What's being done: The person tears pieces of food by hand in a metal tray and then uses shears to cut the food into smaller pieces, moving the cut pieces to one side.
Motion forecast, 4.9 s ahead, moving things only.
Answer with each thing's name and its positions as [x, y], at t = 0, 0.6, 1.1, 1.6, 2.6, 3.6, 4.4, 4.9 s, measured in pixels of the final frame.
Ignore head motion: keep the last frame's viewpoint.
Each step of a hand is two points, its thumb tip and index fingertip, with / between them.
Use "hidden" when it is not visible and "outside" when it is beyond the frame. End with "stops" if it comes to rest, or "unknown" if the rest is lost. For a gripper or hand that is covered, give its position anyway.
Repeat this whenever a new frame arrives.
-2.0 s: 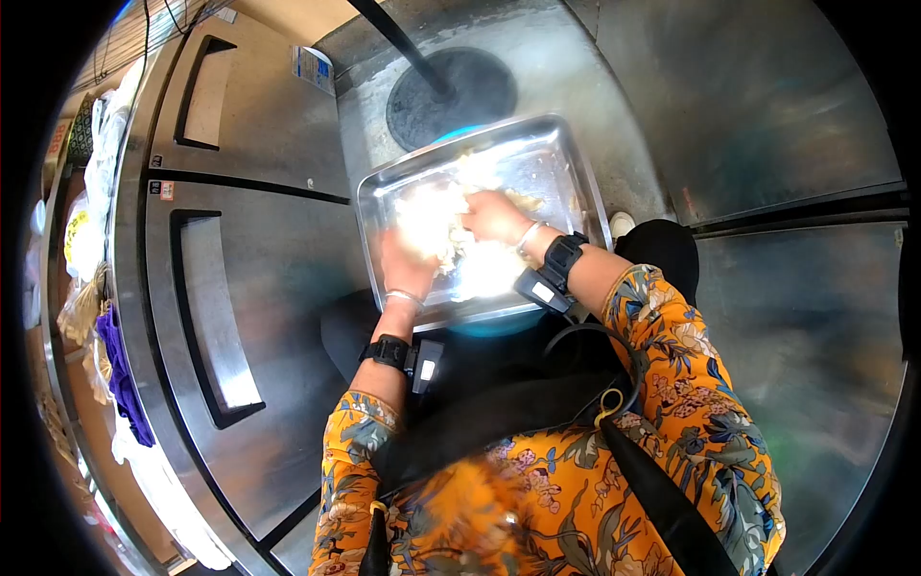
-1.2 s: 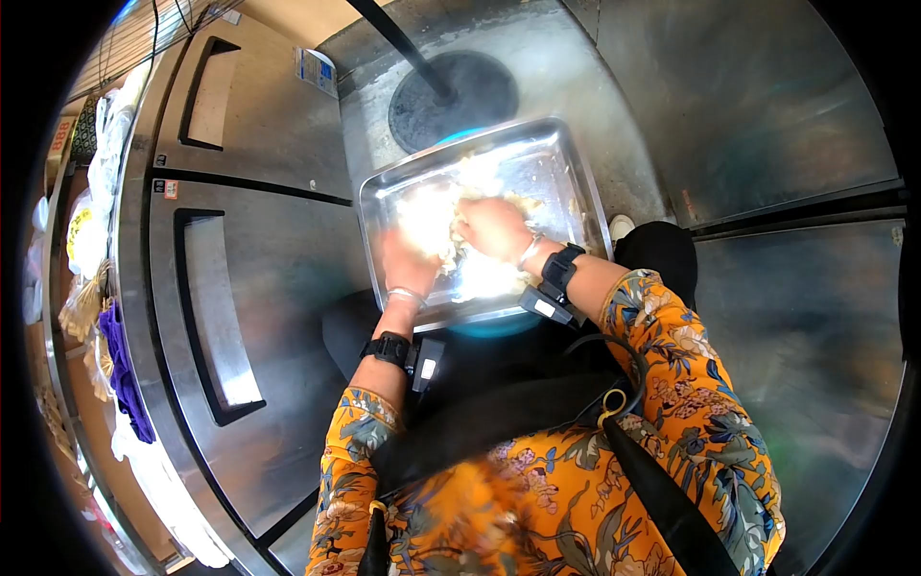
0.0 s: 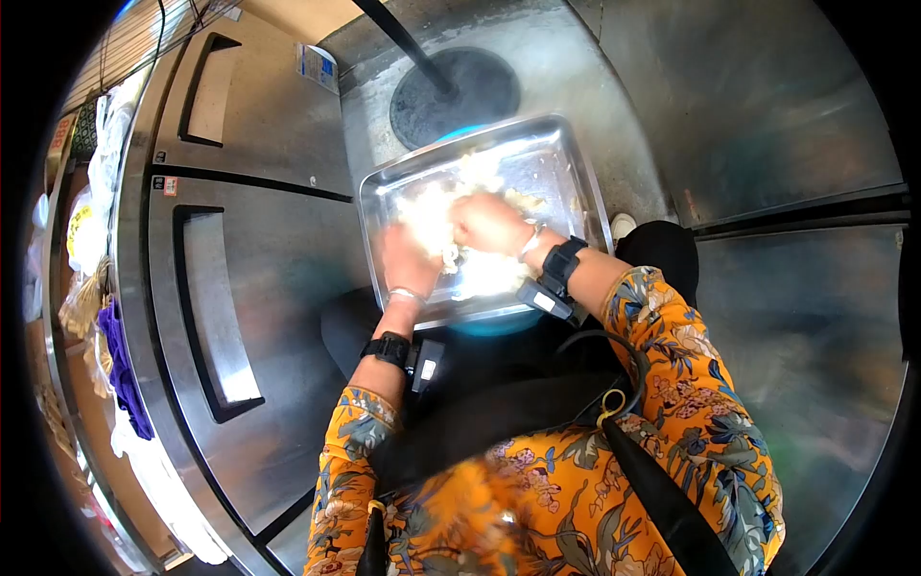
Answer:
clump of pale food pieces: [433, 223] [433, 221] [434, 222] [435, 227] [448, 257] [455, 262] stops
left hand: [439, 254]/[409, 223] [437, 250]/[419, 228] [436, 247]/[422, 227] [437, 267]/[415, 230] [437, 283]/[428, 249] [438, 253]/[434, 245] stops
right hand: [459, 227]/[455, 224] [456, 207]/[450, 196] [456, 213]/[452, 201] [461, 221]/[461, 212] [462, 260]/[465, 237] [467, 263]/[468, 249] [467, 235]/[468, 230] [463, 232]/[467, 227]

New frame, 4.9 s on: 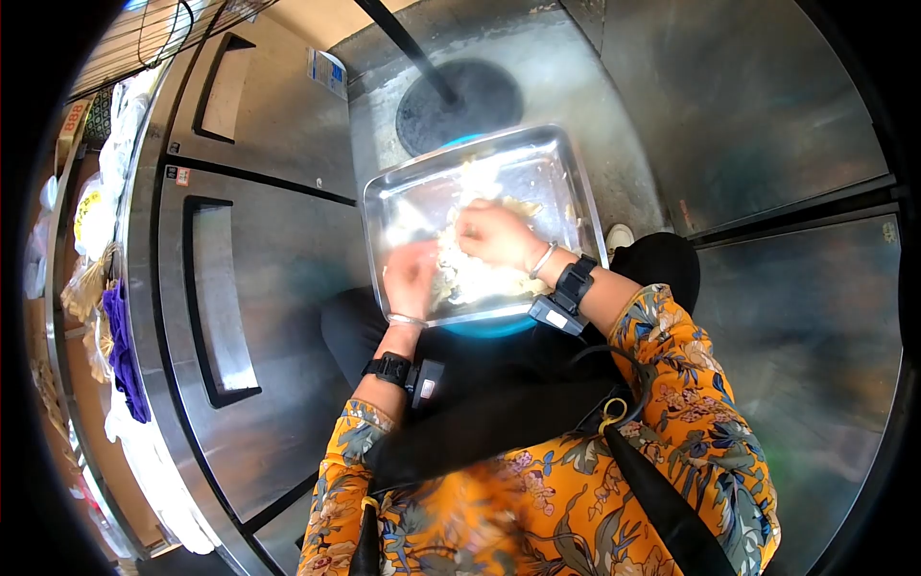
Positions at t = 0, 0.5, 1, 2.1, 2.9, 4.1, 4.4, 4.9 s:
left hand: [432, 254]/[431, 247] [450, 258]/[443, 247] [431, 248]/[431, 246] [421, 243]/[421, 235] [455, 292]/[456, 238] [443, 281]/[430, 243] [426, 257]/[402, 231] [440, 265]/[403, 227]
right hand: [461, 234]/[465, 229] [465, 249]/[465, 245] [460, 247]/[464, 243] [466, 237]/[466, 228] [472, 277]/[478, 272] [434, 275]/[436, 276] [476, 259]/[486, 235] [521, 256]/[521, 230]

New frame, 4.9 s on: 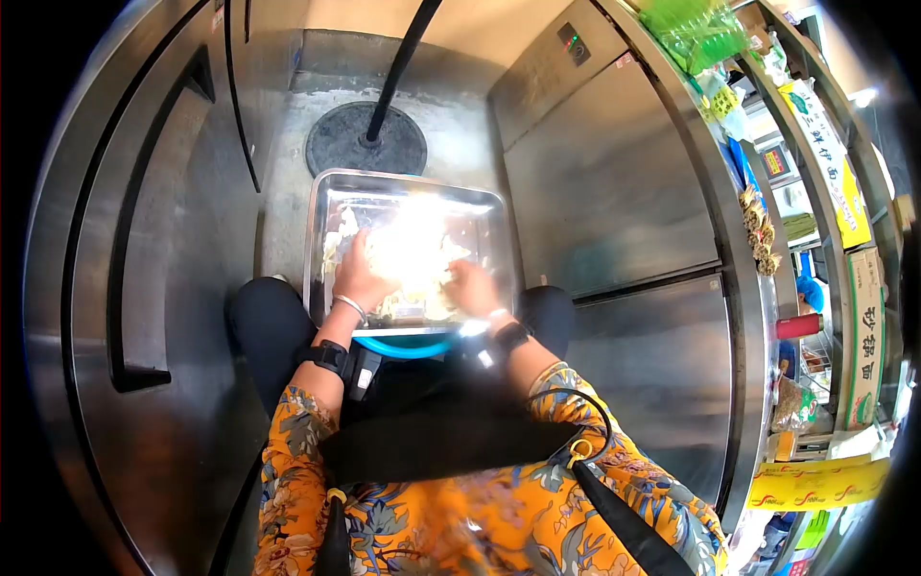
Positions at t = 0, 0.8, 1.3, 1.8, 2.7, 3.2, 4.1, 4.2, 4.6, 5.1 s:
clump of pale food pieces: [401, 261] [311, 175] [380, 209] [416, 262] [409, 249] [413, 240] [417, 238] [416, 236] [412, 237] [423, 243]
left hand: [391, 275]/[363, 229] [287, 168]/[316, 156] [375, 203]/[387, 198] [406, 270]/[388, 227] [399, 267]/[398, 248] [414, 263]/[412, 256] [409, 267]/[412, 251] [410, 266]/[410, 252] [396, 267]/[395, 254] [417, 265]/[430, 225]
right hand: [448, 288]/[450, 267] [350, 313]/[340, 301] [416, 246]/[415, 220] [474, 323]/[477, 321] [421, 268]/[422, 264] [426, 260]/[423, 254] [429, 258]/[430, 261] [426, 255]/[430, 257] [437, 237]/[436, 220] [429, 247]/[429, 250]

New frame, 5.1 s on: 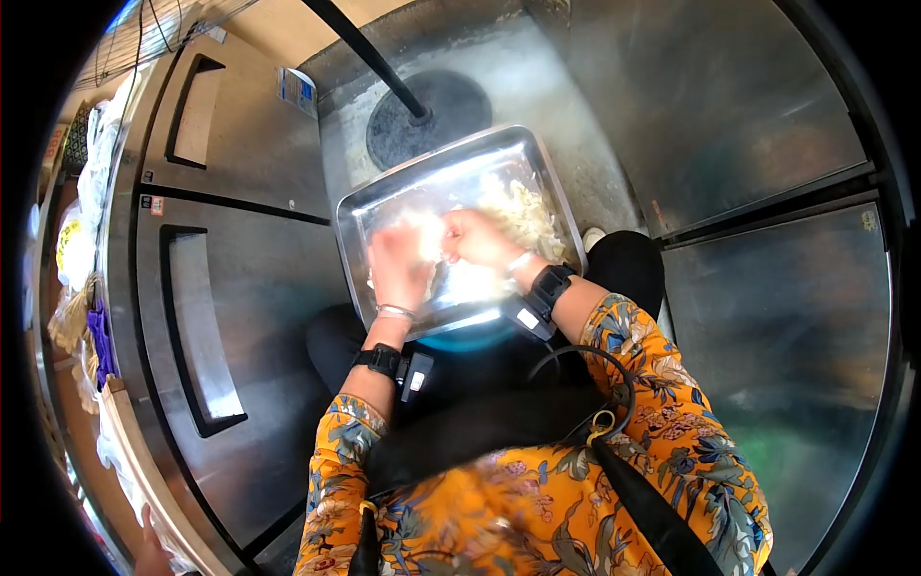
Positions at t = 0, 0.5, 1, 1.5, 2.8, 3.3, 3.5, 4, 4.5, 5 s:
clump of pale food pieces: [427, 242] [425, 245] [428, 244] [426, 242] [426, 242] [420, 238] [417, 237] [401, 246] [417, 243] [420, 239]
left hand: [431, 267]/[423, 223] [425, 259]/[419, 224] [427, 256]/[418, 224] [422, 253]/[411, 222] [426, 267]/[411, 219] [420, 263]/[404, 213] [409, 262]/[396, 214] [385, 253]/[382, 221] [426, 264]/[406, 236] [438, 274]/[404, 236]
right hand: [440, 241]/[440, 245] [451, 243]/[452, 242] [454, 249]/[456, 247] [442, 243]/[442, 244] [440, 267]/[445, 265] [447, 265]/[451, 272] [447, 273]/[455, 279] [446, 228]/[452, 224] [431, 256]/[442, 253] [438, 248]/[443, 241]

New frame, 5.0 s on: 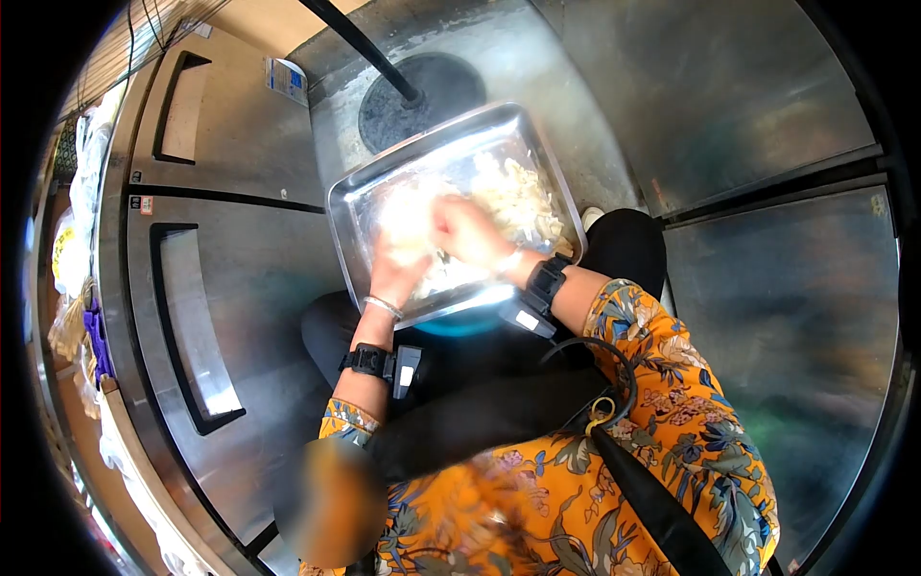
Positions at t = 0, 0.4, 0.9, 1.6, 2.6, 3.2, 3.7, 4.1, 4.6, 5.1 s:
left hand: [431, 257]/[396, 220] [431, 256]/[410, 223] [434, 243]/[439, 228] [427, 252]/[399, 215] [448, 252]/[415, 210] [430, 261]/[406, 227] [435, 266]/[411, 222] [438, 266]/[409, 220] [451, 257]/[415, 200] [449, 258]/[425, 199]
right hand: [431, 230]/[435, 224] [426, 239]/[437, 230] [427, 233]/[428, 224] [432, 247]/[436, 245] [441, 259]/[446, 261] [443, 205]/[439, 190] [441, 217]/[430, 195] [440, 220]/[433, 201] [446, 214]/[441, 209] [446, 209]/[445, 201]

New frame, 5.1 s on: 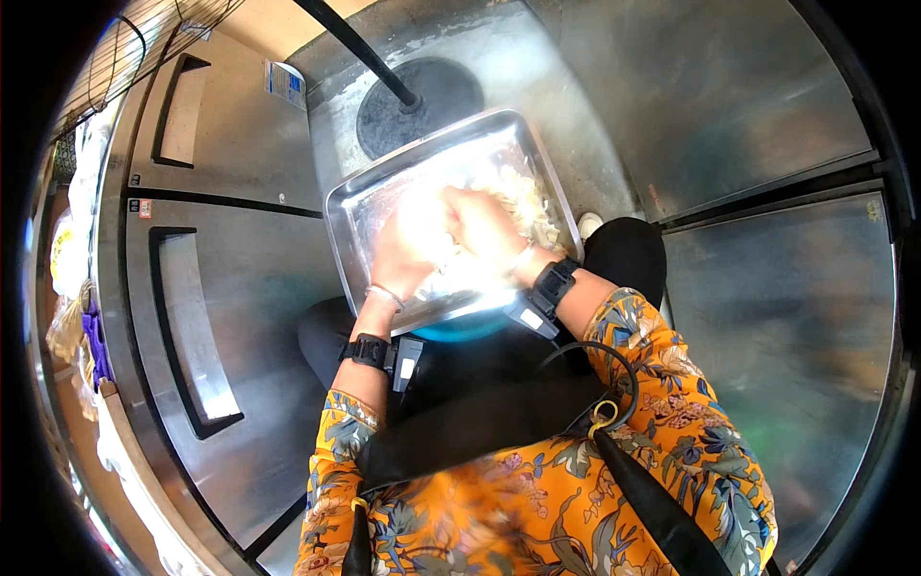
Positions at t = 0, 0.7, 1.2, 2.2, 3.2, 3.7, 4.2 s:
clump of pale food pieces: [424, 223] [426, 228] [422, 227] [408, 231] stops
left hand: [446, 265]/[423, 206] [451, 265]/[415, 219] [455, 271]/[416, 214] [434, 243]/[430, 234] [426, 267]/[402, 227] [428, 247]/[422, 232] [423, 269]/[404, 223]
right hand: [444, 216]/[443, 209] [439, 238]/[433, 227] [437, 250]/[432, 232] [420, 276]/[422, 275] [428, 257]/[426, 247] [425, 266]/[425, 262] [427, 271]/[427, 266]

